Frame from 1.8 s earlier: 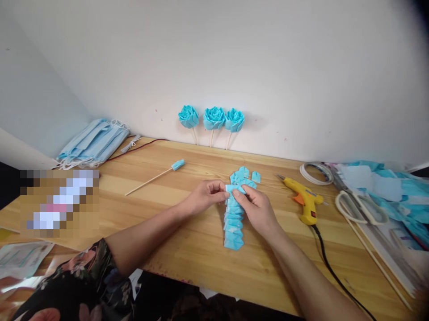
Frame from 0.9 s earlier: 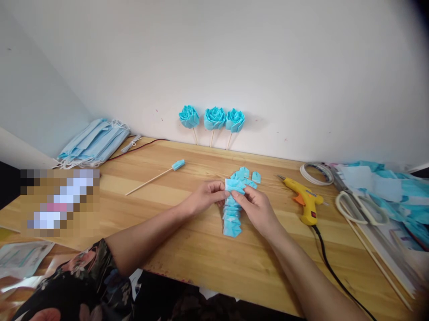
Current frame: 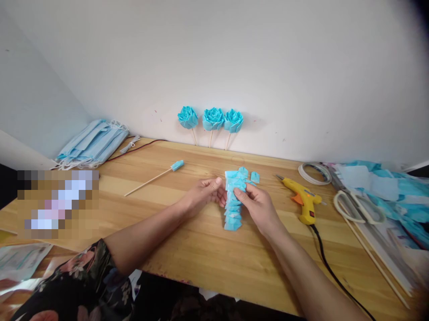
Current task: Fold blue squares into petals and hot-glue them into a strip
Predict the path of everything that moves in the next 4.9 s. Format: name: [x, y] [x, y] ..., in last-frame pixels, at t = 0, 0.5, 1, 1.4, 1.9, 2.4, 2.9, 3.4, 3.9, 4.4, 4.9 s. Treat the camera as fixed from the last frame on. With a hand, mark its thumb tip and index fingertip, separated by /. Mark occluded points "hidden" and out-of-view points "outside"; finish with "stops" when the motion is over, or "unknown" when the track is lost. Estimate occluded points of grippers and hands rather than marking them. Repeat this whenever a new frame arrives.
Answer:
strip of glued blue petals: [233, 201] [233, 202] [229, 192] [231, 194] [228, 193] [232, 197] [233, 198] [231, 193] [232, 192] [234, 188] [231, 184]
left hand: [224, 180]/[227, 194] [232, 193]/[227, 199] [225, 180]/[223, 190] [231, 190]/[225, 194] [227, 186]/[223, 193] [230, 190]/[223, 194] stops
right hand: [234, 189]/[234, 196] [234, 189]/[234, 200] [230, 192]/[230, 195] [231, 191]/[232, 195] [237, 186]/[236, 199] [236, 187]/[239, 200] [233, 192]/[235, 201] [240, 185]/[240, 200] [232, 193]/[235, 203] [243, 183]/[244, 201] [233, 191]/[235, 200]

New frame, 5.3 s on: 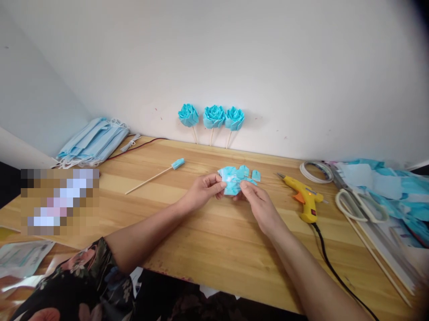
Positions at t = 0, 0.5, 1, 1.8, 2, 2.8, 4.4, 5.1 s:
strip of glued blue petals: [230, 180] [230, 181] [215, 176] [209, 182] [209, 183] [210, 185] [213, 196] [213, 196]
folded blue petal: hidden hidden [265, 204] [265, 204] [265, 204] [265, 204] [258, 204] [229, 227]
left hand: [230, 183]/[222, 191] [217, 169]/[231, 183] [208, 164]/[213, 164] [202, 169]/[206, 164] [199, 171]/[200, 156] [199, 164]/[201, 162] [208, 217]/[217, 219] [220, 182]/[226, 180]
right hand: [240, 183]/[236, 197] [232, 193]/[232, 201] [224, 200]/[234, 211] [222, 203]/[231, 210] [220, 206]/[229, 211] [221, 204]/[222, 202] [270, 203]/[262, 203] [252, 183]/[249, 176]

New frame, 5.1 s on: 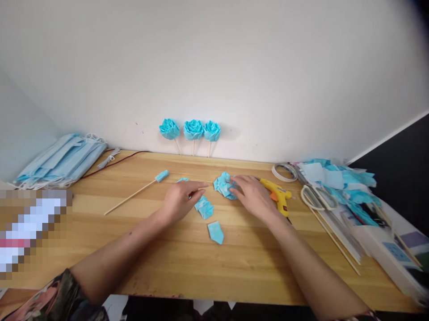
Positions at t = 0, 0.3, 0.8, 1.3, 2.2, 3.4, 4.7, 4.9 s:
folded blue petal: hidden [229, 189] [224, 208] [227, 226] stops
folded blue petal: hidden hidden hidden hidden [231, 193] [238, 195] [221, 206] [221, 206]
folded blue petal: hidden hidden hidden hidden hidden [214, 201] [198, 200] [198, 200]
left hand: [203, 191]/[209, 187] [202, 189]/[204, 189] [204, 191]/[205, 196] [203, 192]/[205, 197] [214, 203]/[215, 191] [209, 197]/[209, 202] [200, 183]/[201, 187] [198, 182]/[200, 186]
right hand: [232, 188]/[229, 182] [234, 188]/[234, 188] [236, 211]/[229, 209] [240, 191]/[241, 188] [231, 191]/[226, 185] [239, 183]/[233, 183] [226, 191]/[220, 188] [206, 204]/[202, 196]

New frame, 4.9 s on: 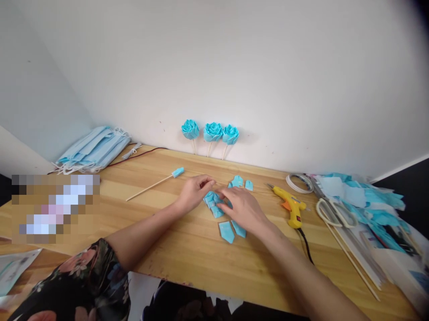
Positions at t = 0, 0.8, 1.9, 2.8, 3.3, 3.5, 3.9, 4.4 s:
folded blue petal: [211, 198] [252, 218] [257, 220] stops
folded blue petal: [249, 185] [249, 185] [234, 200] [244, 201] stops
left hand: [214, 182]/[215, 186] [215, 184]/[217, 188] [231, 204]/[229, 204] [218, 181]/[219, 197] [218, 184]/[224, 186] [219, 186]/[224, 187] [218, 189]/[225, 189] [232, 200]/[232, 192]
right hand: [219, 204]/[216, 196] [261, 207]/[253, 204] [234, 199]/[233, 191] [251, 188]/[245, 186] [241, 184]/[237, 178] [249, 182]/[243, 175] [238, 187]/[236, 179] [239, 188]/[237, 178]

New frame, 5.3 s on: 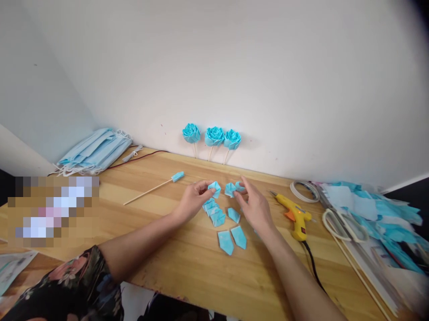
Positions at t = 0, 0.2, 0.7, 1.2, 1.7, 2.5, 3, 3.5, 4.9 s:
folded blue petal: [214, 188] [218, 193] [220, 194] [231, 196] [229, 192] stops
folded blue petal: [230, 190] [233, 191] [225, 205] stops
folded blue petal: hidden hidden [240, 186] [240, 186] [240, 186] [239, 186] [229, 197] [228, 199] [254, 184]
left hand: [218, 189]/[218, 188] [219, 193]/[221, 186] [220, 196]/[223, 188] [223, 197]/[222, 178] [217, 192]/[220, 178] [222, 194]/[224, 184] [222, 201]/[221, 205] [221, 201]/[221, 205] [218, 189]/[220, 196]
right hand: [238, 192]/[239, 178] [239, 193]/[238, 186] [239, 196]/[231, 185] [244, 196]/[237, 196] [249, 184]/[243, 182] [244, 183]/[246, 184] [241, 190]/[234, 186] [234, 197]/[231, 197] [258, 185]/[259, 184]

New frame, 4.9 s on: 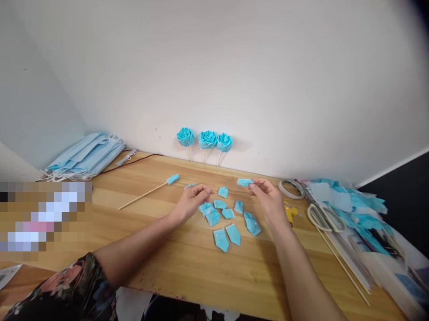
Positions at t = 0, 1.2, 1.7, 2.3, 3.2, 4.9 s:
folded blue petal: [228, 213] [228, 213] [230, 207] [232, 199] [221, 197] [227, 207]
folded blue petal: [219, 204] [219, 204] [218, 203] [231, 186] [225, 194] [238, 196]
folded blue petal: [245, 183] hidden hidden hidden hidden [236, 184]
right hand: [249, 184]/[250, 183] [229, 203]/[219, 202] [220, 208]/[217, 200] [235, 190]/[232, 182] [236, 198]/[225, 197] [251, 190]/[242, 186]

